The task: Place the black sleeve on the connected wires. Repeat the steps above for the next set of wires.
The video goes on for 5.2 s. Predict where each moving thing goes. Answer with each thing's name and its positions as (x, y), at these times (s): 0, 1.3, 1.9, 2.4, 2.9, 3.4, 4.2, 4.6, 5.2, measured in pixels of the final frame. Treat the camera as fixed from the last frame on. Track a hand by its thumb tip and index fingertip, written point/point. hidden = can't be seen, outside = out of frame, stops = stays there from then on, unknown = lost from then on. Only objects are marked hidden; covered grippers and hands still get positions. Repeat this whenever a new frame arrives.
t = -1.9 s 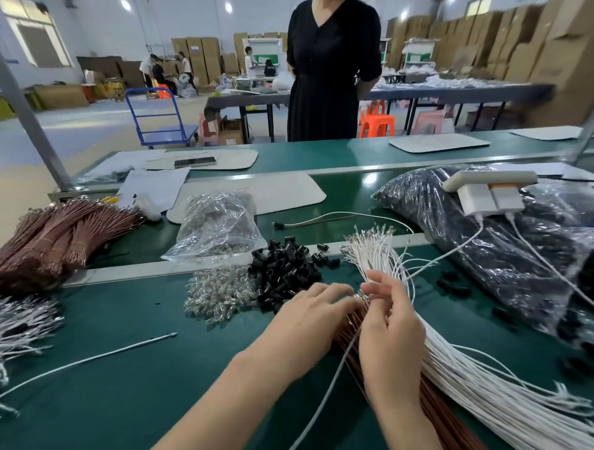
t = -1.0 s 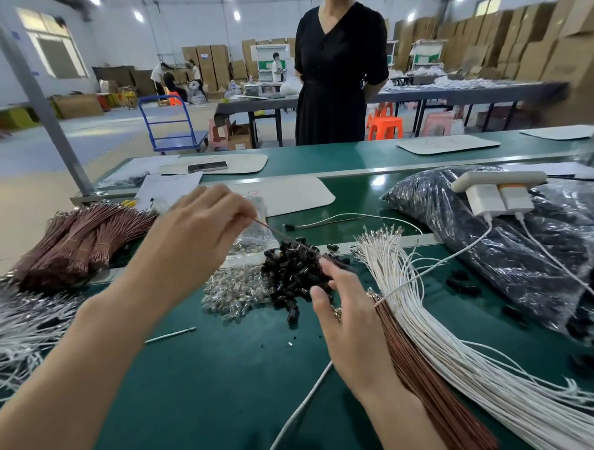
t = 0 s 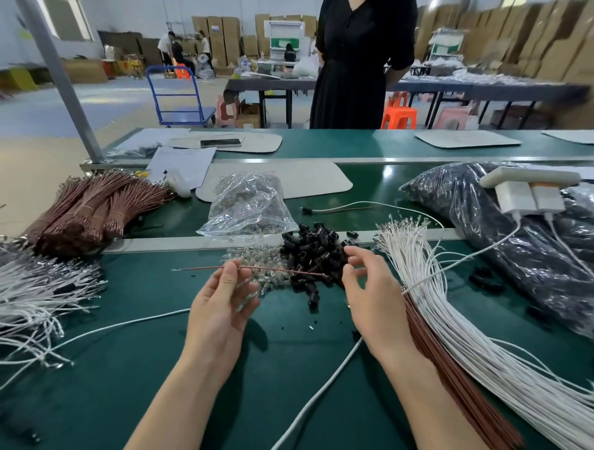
brown wire: (251, 268) (250, 261) (279, 269) (330, 257) (331, 259) (416, 261) (565, 264) (561, 264) (363, 220)
black plastic sleeve: hidden (327, 260) (318, 263) (322, 260) (324, 263) (470, 246) (488, 268) (485, 272) (312, 268)
white wire: hidden hidden hidden hidden hidden hidden (432, 277) (429, 206) (286, 270)
left hand: (236, 263)/(244, 262) (238, 263)/(248, 261) (267, 275)/(274, 264) (258, 270)/(262, 267) (294, 287)/(299, 279) (395, 251)/(385, 272) (421, 220)/(414, 235) (464, 103)/(463, 120) (229, 245)/(239, 242)
right hand: (345, 264)/(341, 247) (334, 261)/(329, 248) (322, 267)/(320, 252) (326, 267)/(325, 249) (330, 265)/(326, 247) (473, 251)/(477, 232) (491, 272)/(494, 253) (486, 275)/(489, 258) (310, 268)/(303, 251)

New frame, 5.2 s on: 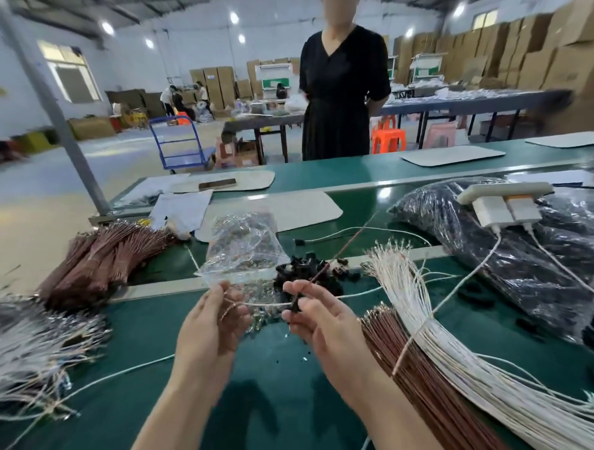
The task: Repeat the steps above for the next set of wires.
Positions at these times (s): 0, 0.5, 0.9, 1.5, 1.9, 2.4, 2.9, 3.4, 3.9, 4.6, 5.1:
brown wire: (340, 251) (335, 267) (359, 268) (384, 278) (379, 281) (354, 290) (341, 301) (335, 303) (339, 299) stops
black plastic sleeve: (297, 301) (300, 303) (322, 292) (334, 282) (329, 283) (317, 291) (297, 302) (286, 310) (291, 306) (284, 314) (296, 309)
white wire: (274, 304) (264, 313) (232, 306) (239, 306) (237, 307) (227, 309) (255, 312) (274, 311) (292, 304) (329, 290) (344, 284)
left hand: (220, 285)/(229, 282) (252, 310)/(258, 304) (224, 309)/(234, 303) (220, 309)/(231, 307) (222, 310)/(231, 307) (223, 311)/(229, 308) (254, 316)/(260, 306) (248, 310)/(255, 311) (255, 313)/(259, 310) (272, 324)/(276, 321) (271, 324)/(276, 320)
right hand: (296, 300)/(286, 286) (303, 303)/(293, 292) (324, 295)/(320, 282) (339, 285)/(335, 272) (334, 289)/(332, 270) (321, 295)/(320, 276) (303, 306)/(298, 290) (293, 313)/(285, 294) (297, 309)/(291, 288) (290, 315)/(283, 291) (289, 313)/(288, 290)

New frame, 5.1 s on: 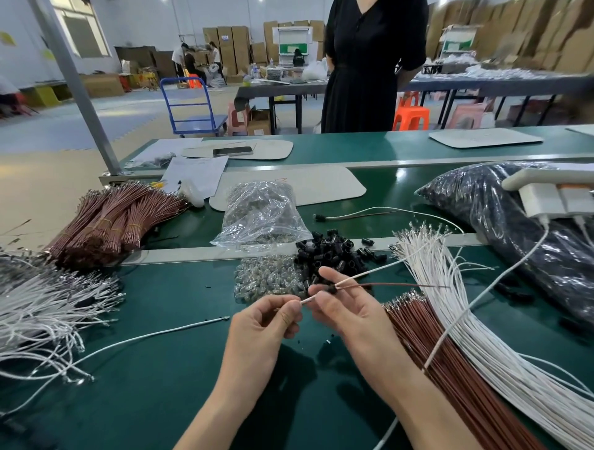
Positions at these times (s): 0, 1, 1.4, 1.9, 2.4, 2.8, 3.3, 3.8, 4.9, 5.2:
brown wire: (379, 284) (382, 292) (380, 288) (382, 300) (386, 301) (385, 294) (381, 294) stops
black plastic sleeve: (327, 290) (345, 293) (339, 295) (339, 300) (339, 301) (339, 301) (337, 300) (337, 297) (347, 293) (346, 292)
white wire: (382, 267) (396, 275) (395, 276) (399, 287) (399, 285) (398, 286) (400, 287) stops
left hand: (298, 304)/(302, 300) (294, 305)/(301, 304) (295, 309)/(301, 306) (297, 312)/(304, 310) (300, 312)/(309, 317) (301, 318)/(308, 322) (301, 315)/(310, 319) (301, 315)/(308, 318) (291, 300)/(300, 292) (297, 304)/(302, 294)
right hand: (320, 294)/(318, 269) (317, 300)/(320, 278) (313, 301)/(317, 280) (312, 303)/(304, 305) (310, 305)/(308, 311) (311, 306)/(309, 313) (309, 309)/(307, 313) (309, 310)/(303, 311) (319, 296)/(309, 300) (320, 295)/(307, 297)

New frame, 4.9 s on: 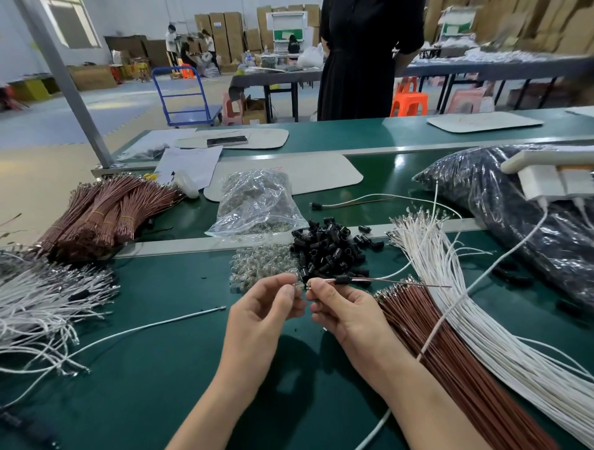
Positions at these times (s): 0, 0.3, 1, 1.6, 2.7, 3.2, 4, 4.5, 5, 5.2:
brown wire: (377, 280) (376, 279) (375, 280) (375, 280) (366, 287) (374, 289) (371, 286) (367, 288) stops
black plastic sleeve: (343, 279) (342, 279) (342, 280) (342, 279) (337, 285) (342, 285) (334, 280) (320, 291) (317, 293) (315, 295)
small clear connector: (299, 288) (303, 289) (302, 291) (303, 292) (300, 297) (299, 295) (292, 291) (296, 298) (295, 301) hidden
left hand: (287, 288)/(295, 280) (292, 291)/(298, 281) (292, 293)/(297, 284) (295, 294)/(298, 282) (303, 304)/(306, 291) (303, 305)/(304, 283) (298, 295)/(296, 289) (305, 303)/(307, 291) stops
right hand: (314, 282)/(304, 287) (315, 282)/(302, 285) (312, 284)/(301, 283) (313, 284)/(301, 284) (308, 284)/(295, 297) (311, 287)/(304, 297) (344, 263)/(307, 271) (324, 269)/(290, 272) (320, 273)/(286, 278) (317, 272)/(284, 277)

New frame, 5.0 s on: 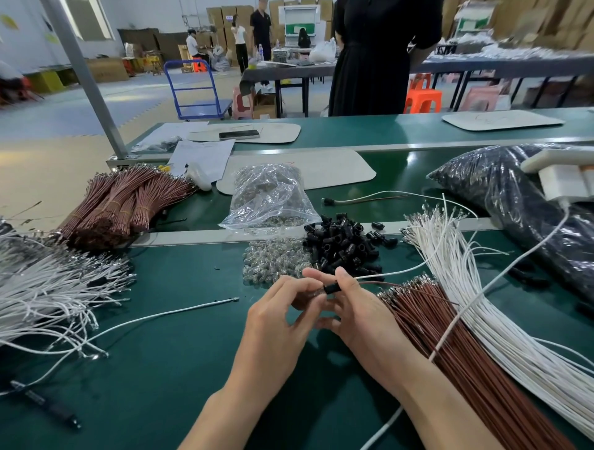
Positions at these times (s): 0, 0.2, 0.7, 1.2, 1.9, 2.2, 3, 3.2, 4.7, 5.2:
brown wire: (381, 283) (381, 283) (383, 282) (375, 286) (367, 287) (367, 288) (375, 283) (380, 283) (382, 279) (319, 255)
black plastic sleeve: (332, 288) (330, 289) (319, 281) (307, 285) (295, 289) (293, 290) (302, 279) (308, 279) (303, 284) (240, 255)
white wire: (408, 270) (408, 270) (408, 274) (399, 278) (393, 281) (392, 282) (399, 282) (401, 284) (402, 280) (357, 260)
left hand: (321, 298)/(322, 287) (319, 301)/(323, 288) (314, 288)/(316, 273) (310, 284)/(301, 297) (307, 288)/(289, 312) (306, 290)/(291, 313) (311, 284)/(311, 280) (316, 287)/(317, 269) (296, 282)/(305, 283) (230, 249)/(240, 253)
right hand: (336, 267)/(301, 271) (333, 266)/(299, 270) (338, 270)/(319, 268) (318, 283)/(317, 273) (324, 282)/(319, 281) (324, 282)/(318, 283) (332, 276)/(324, 271) (332, 280)/(333, 272) (329, 277)/(328, 271) (362, 253)/(350, 246)

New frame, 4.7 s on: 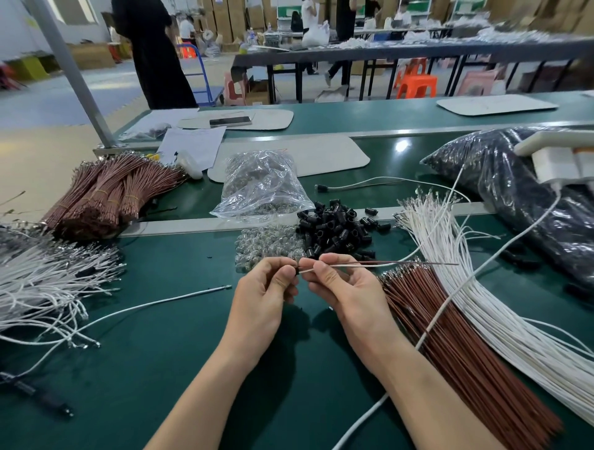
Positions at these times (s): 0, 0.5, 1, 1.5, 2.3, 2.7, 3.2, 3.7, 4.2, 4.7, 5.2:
brown wire: (373, 263) (305, 240) (367, 136) (367, 184) (375, 182) stops
black plastic sleeve: (294, 270) (226, 242) (310, 154) (316, 168) (326, 189) stops
white wire: (394, 264) (346, 245) (406, 125) (387, 178) (405, 179) stops
brown wire: hidden hidden hidden hidden hidden hidden hidden (406, 341) (328, 269) (305, 229) (263, 249)
left hand: (287, 268)/(296, 269) (218, 236)/(229, 240) (313, 153)/(314, 145) (331, 186)/(327, 183) (361, 309)/(373, 289) (382, 314)/(385, 300) (381, 314)/(377, 313) (368, 315)/(376, 311) (288, 253)/(287, 248) (248, 224)/(255, 219) (237, 250)/(245, 245)
right hand: (320, 263)/(319, 256) (352, 238)/(341, 231) (428, 121)/(419, 117) (404, 153)/(404, 159) (401, 251)/(389, 225) (387, 252)/(378, 229) (393, 247)/(386, 230) (401, 246)/(391, 227) (344, 265)/(332, 254) (361, 253)/(350, 250) (340, 254)/(339, 260)

